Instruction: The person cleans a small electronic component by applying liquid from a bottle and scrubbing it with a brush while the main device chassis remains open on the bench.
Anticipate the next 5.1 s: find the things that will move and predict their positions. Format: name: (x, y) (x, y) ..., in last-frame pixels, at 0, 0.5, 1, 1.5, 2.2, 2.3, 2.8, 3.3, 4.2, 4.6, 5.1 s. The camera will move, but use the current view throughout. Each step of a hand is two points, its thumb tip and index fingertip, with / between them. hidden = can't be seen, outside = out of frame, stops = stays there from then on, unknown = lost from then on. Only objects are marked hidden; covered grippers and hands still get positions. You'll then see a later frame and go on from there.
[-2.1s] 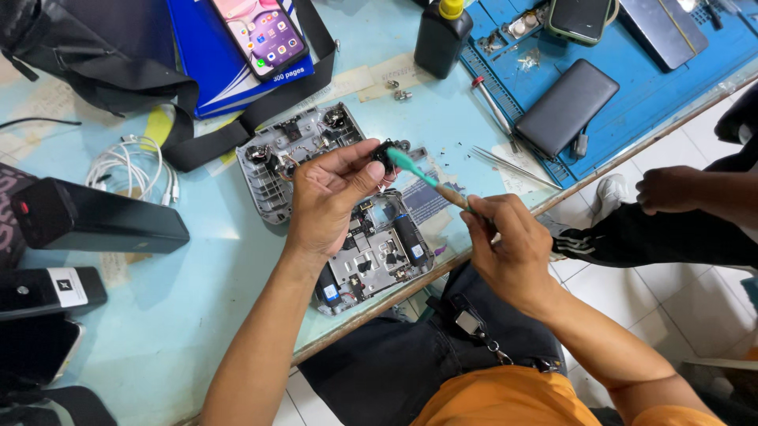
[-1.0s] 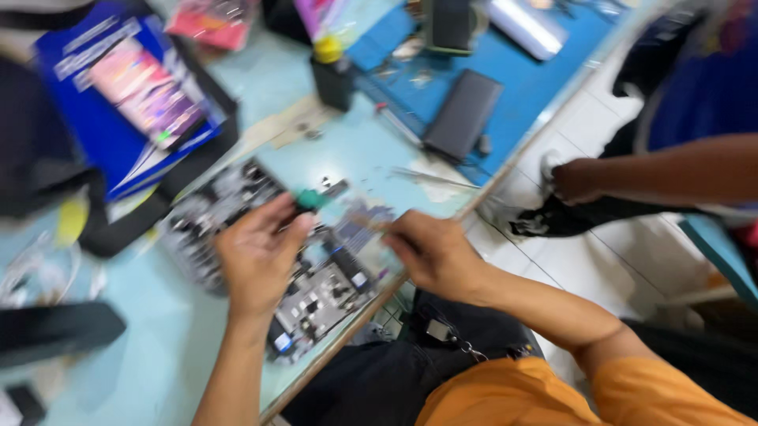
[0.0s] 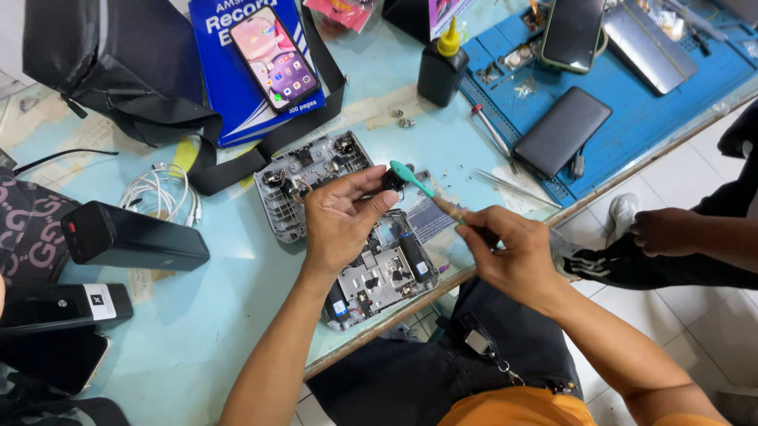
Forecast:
green toothbrush: (439, 202) (420, 225) (423, 216) (442, 193) (451, 208) (447, 224) (443, 223) (420, 232) (423, 219) (422, 223) (433, 211)
small black joystick module with wires: (392, 181) (387, 175) (387, 177) (390, 175) (396, 197) (399, 197) (391, 199) (369, 217) (366, 216) (369, 210) (371, 209)
left hand: (393, 201)/(384, 171) (377, 192)/(376, 169) (373, 190)/(371, 169) (379, 195)/(376, 167) (395, 222)/(394, 178) (395, 226)/(394, 181) (394, 224)/(393, 182) (368, 241)/(369, 192) (364, 236)/(367, 191) (366, 233)/(370, 192) (369, 230)/(371, 185)
right hand: (458, 240)/(465, 233) (440, 252)/(449, 246) (440, 247)/(445, 241) (448, 239)/(451, 237) (476, 245)/(480, 234) (480, 247)/(481, 234) (482, 243)/(485, 231) (464, 247)/(465, 235) (459, 249)/(470, 246) (461, 246)/(465, 235) (469, 242)/(475, 235)

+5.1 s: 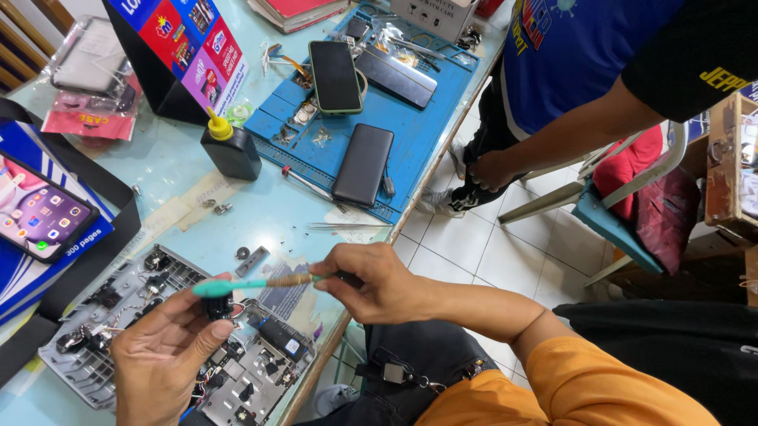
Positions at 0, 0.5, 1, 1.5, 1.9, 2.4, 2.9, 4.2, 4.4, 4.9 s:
green toothbrush: (271, 282) (292, 278) (286, 263) (227, 176) (228, 186) stops
small black joystick module with wires: (218, 304) (226, 289) (214, 283) (185, 271) (190, 271) (156, 269) (149, 274) (135, 271) stops
brown Revitalife sachet: hidden hidden hidden hidden hidden hidden hidden (446, 282) (451, 317) (447, 339)
left hand: (224, 326)/(207, 280) (238, 308)/(223, 270) (227, 305)/(213, 263) (188, 293)/(172, 261) (188, 291)/(177, 263) (157, 290)/(141, 261) (148, 290)/(130, 262) (131, 289)/(118, 269) stops
right hand: (322, 292)/(324, 283) (332, 275)/(334, 267) (324, 264)/(325, 256) (254, 187)/(255, 182) (279, 263)/(269, 259) (437, 355)/(431, 315) (473, 376)/(478, 355) (445, 310)/(432, 299) (466, 342)/(462, 327) (461, 357)/(465, 341)

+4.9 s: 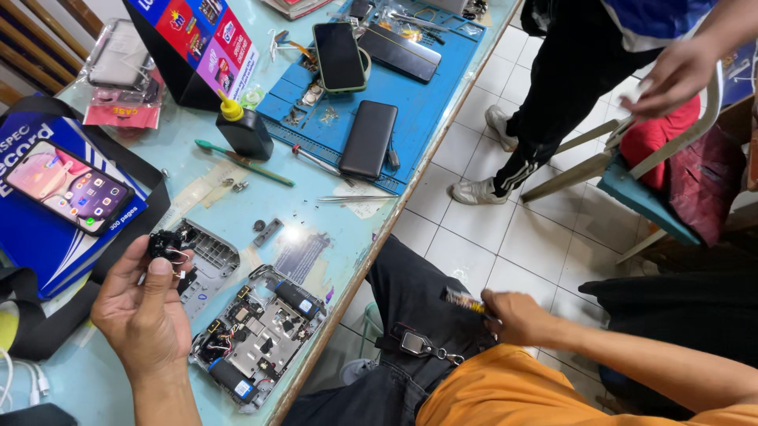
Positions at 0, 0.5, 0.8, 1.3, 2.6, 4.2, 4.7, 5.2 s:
small black joystick module with wires: (166, 247) (159, 249) (156, 250) (160, 259) (203, 251) (188, 244) (186, 244) (174, 248)
brown Revitalife sachet: (470, 304) (505, 148) (504, 146) (471, 54) (471, 54) (471, 54) (471, 54) hidden
left hand: (163, 262)/(148, 244) (156, 263)/(143, 248) (153, 266)/(141, 250) (157, 275)/(138, 253) (199, 266)/(192, 241) (187, 259)/(177, 236) (182, 258)/(173, 235) (171, 261)/(167, 236)
right hand: (487, 324)/(490, 307) (485, 170)/(474, 181) (490, 159)/(475, 177) (514, 350)/(507, 348) (482, 335)/(477, 322) unknown

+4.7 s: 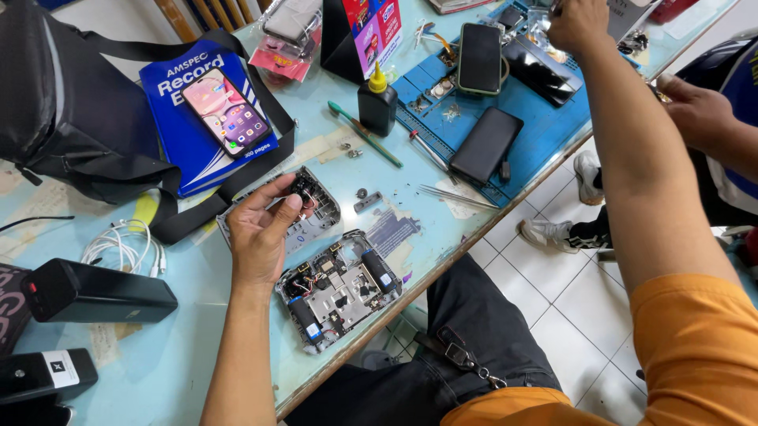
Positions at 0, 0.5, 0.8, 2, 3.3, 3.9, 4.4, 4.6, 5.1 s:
small black joystick module with wires: (301, 189) (292, 189) (274, 188) (276, 182) (288, 189) (286, 184) stops
left hand: (295, 200)/(292, 178) (288, 200)/(290, 177) (271, 202)/(271, 176) (266, 193)/(265, 174) (281, 201)/(277, 178) (277, 196)/(272, 175) stops
right hand: (548, 18)/(562, 2) outside (281, 157)/(272, 150) (292, 171)/(270, 163) (300, 176)/(277, 158) (296, 171)/(274, 154) stops

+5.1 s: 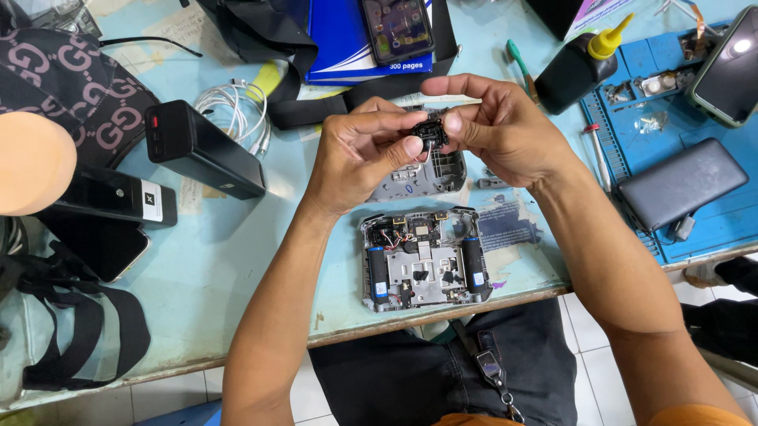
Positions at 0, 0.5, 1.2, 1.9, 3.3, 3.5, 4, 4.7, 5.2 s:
small black joystick module with wires: (430, 133) (429, 133) (427, 131) (426, 130) (425, 132) (429, 136) (434, 150) (428, 133) (442, 135)
left hand: (416, 146)/(423, 119) (416, 145)/(423, 117) (415, 147)/(423, 118) (415, 144)/(422, 119) (412, 146)/(420, 118) (415, 151)/(423, 122) (425, 171)/(431, 139) (420, 153)/(422, 121) (423, 156)/(438, 149)
right hand: (449, 123)/(430, 90) (447, 119)/(429, 90) (447, 125)/(434, 72) (443, 124)/(436, 69) (448, 125)/(437, 75) (450, 131)/(438, 73) (454, 151)/(452, 72) (436, 149)/(428, 116) (448, 156)/(452, 112)

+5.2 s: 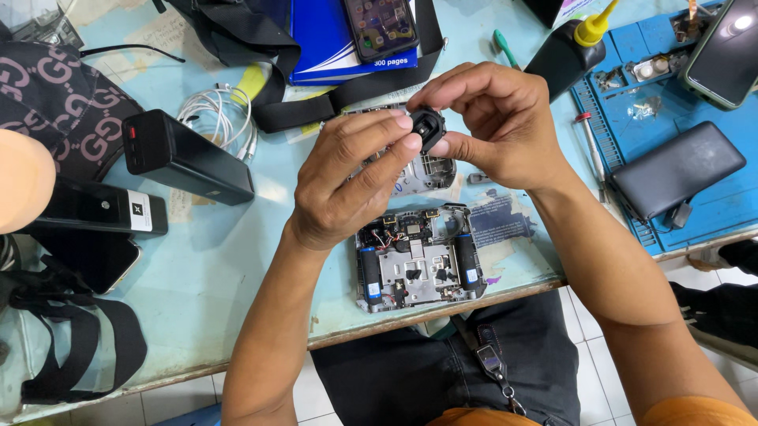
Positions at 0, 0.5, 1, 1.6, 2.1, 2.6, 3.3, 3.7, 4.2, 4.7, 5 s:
small black joystick module with wires: (426, 128) (432, 136) (429, 136) (433, 138) (427, 127) (418, 133) (415, 130) (414, 130) (413, 130) (409, 128) (412, 124)
left hand: (409, 150)/(421, 143) (418, 166)/(423, 151) (414, 162)/(419, 152) (414, 162)/(419, 151) (412, 150)/(405, 126) (398, 147)/(401, 121) (397, 146)/(399, 123) (396, 143)/(398, 124) (395, 139)/(397, 121) (386, 133)/(392, 113) (381, 126)/(392, 109)
right hand: (434, 149)/(435, 104) (438, 149)/(444, 113) (436, 148)/(439, 114) (439, 154)/(445, 121) (442, 144)/(437, 111) (443, 135)/(425, 111) (438, 128)/(423, 113) (439, 126)/(426, 98) (432, 121)/(426, 91) (423, 152)/(415, 106) (424, 149)/(419, 102)

